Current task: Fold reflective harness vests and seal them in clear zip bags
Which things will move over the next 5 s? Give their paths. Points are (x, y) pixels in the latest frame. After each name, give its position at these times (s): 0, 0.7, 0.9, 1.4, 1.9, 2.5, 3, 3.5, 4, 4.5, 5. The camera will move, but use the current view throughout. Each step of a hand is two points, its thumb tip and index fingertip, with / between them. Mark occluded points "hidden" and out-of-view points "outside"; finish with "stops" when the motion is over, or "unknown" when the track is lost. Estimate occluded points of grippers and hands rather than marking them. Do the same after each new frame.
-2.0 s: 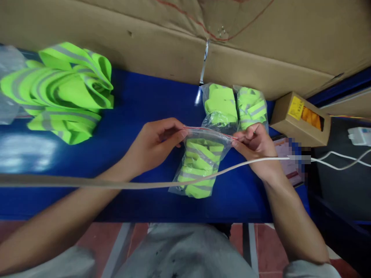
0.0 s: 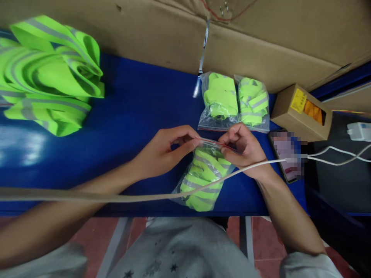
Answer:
zip bag with folded neon vest: (205, 177) (205, 181) (205, 183) (204, 187) (203, 189) (202, 193) (203, 195) (201, 189) (147, 63) (152, 96) (177, 99)
left hand: (203, 143)/(201, 146) (204, 148)/(205, 151) (206, 149)/(206, 152) (206, 151)/(207, 154) (207, 153)/(207, 156) (207, 158)/(207, 161) (207, 157)/(208, 162) (200, 146)/(200, 147) (156, 93)/(147, 88) (161, 102)/(148, 88) (189, 137)/(191, 105)
right hand: (219, 151)/(230, 141) (218, 154)/(223, 145) (219, 156)/(225, 147) (217, 157)/(219, 150) (214, 158)/(216, 150) (213, 158)/(214, 151) (210, 157)/(214, 151) (210, 152)/(210, 142) (221, 141)/(221, 129) (211, 145)/(208, 143) (208, 147)/(204, 146)

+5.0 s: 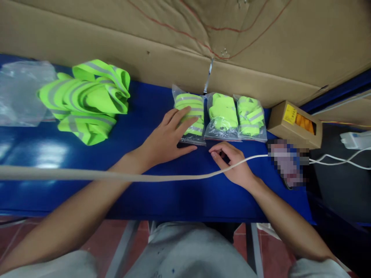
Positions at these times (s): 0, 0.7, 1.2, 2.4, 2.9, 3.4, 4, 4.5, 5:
zip bag with folded neon vest: (189, 114) (202, 115) (203, 115) (234, 124) stops
zip bag with folded neon vest: (223, 114) (228, 112) (224, 109) (203, 130) (195, 124) (235, 104) (246, 109) (248, 107) (248, 110)
neon reflective harness vest: (88, 90) (88, 90) (88, 90) (88, 90) (88, 90) (88, 90) (88, 90) (88, 90) (95, 94)
left hand: (196, 146)/(199, 119) (200, 141)/(205, 120) (199, 139)/(204, 120) (197, 126)/(185, 107) (185, 117)/(174, 103) (177, 115)/(180, 97) (208, 150)/(211, 128) (211, 146)/(220, 127) (124, 112)/(98, 81)
right hand: (213, 154)/(210, 153) (222, 146)/(221, 131) (221, 129)/(224, 107) (221, 141)/(217, 115) (213, 142)/(211, 126) (247, 117)/(239, 119) (260, 123)/(266, 117) (240, 131)/(254, 108) (268, 120)/(284, 101)

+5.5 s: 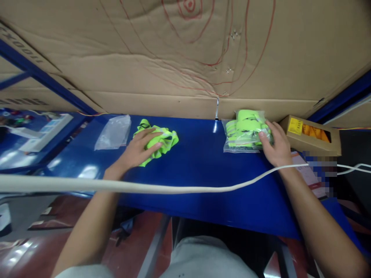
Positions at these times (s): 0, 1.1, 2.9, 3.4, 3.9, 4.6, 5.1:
zip bag with folded neon vest: (234, 136) (166, 138) hidden (127, 136) stops
zip bag with folded neon vest: (250, 126) (172, 121) (131, 118) stops
zip bag with folded neon vest: hidden (192, 122) (151, 124) stops
neon reflective harness vest: (157, 139) (238, 212) (231, 137) (233, 138) (233, 138) (234, 146) (218, 151)
stack of empty clear zip bags: (114, 132) (114, 132) (114, 132) (96, 146) (84, 109) (173, 132) (173, 132)
left hand: (162, 145)/(164, 136) (237, 219)/(225, 185) (143, 120)/(130, 110) (113, 151)/(109, 148) (104, 140)/(94, 127) (209, 149)/(210, 140) (219, 165)/(218, 141)
right hand: (259, 134)/(266, 122) (175, 139)/(182, 119) (233, 170)/(233, 147) (231, 169)/(226, 153) (232, 167)/(228, 152) (250, 152)/(249, 142) (240, 165)/(232, 164)

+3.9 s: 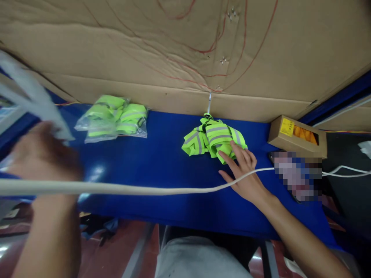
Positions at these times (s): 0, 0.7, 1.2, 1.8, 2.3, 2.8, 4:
neon reflective harness vest: (224, 139) (225, 148) (208, 153) (206, 146) (201, 155) (199, 153) (204, 163)
stack of empty clear zip bags: (32, 97) (158, 131) stops
left hand: (66, 138)/(52, 120) (199, 150)/(200, 140) (209, 169)/(208, 142) (183, 125)/(195, 134) (186, 130)/(199, 137) (187, 134)/(185, 133) (195, 150)/(190, 132)
right hand: (222, 170)/(219, 154) (241, 155)/(242, 144) (230, 169)/(222, 168) (232, 156)/(233, 150) (202, 154)/(209, 124) (204, 130)/(208, 120) (199, 137)/(205, 119)

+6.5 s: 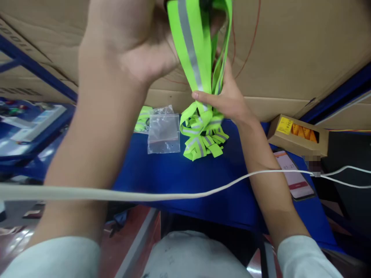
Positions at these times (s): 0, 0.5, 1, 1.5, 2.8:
neon reflective harness vest: (200, 62) (181, 107) (187, 157) (192, 145) (196, 141)
right hand: (191, 95)/(200, 53) (215, 90)/(210, 68) (167, 147)/(170, 148) (208, 177)/(209, 156) (217, 179)/(210, 165)

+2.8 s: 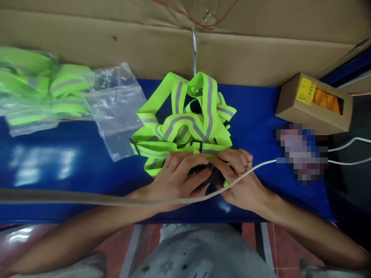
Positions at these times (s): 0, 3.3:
neon reflective harness vest: (183, 127) (185, 99)
left hand: (206, 179)/(208, 172) (118, 71)/(112, 69)
right hand: (218, 175)/(208, 161) outside

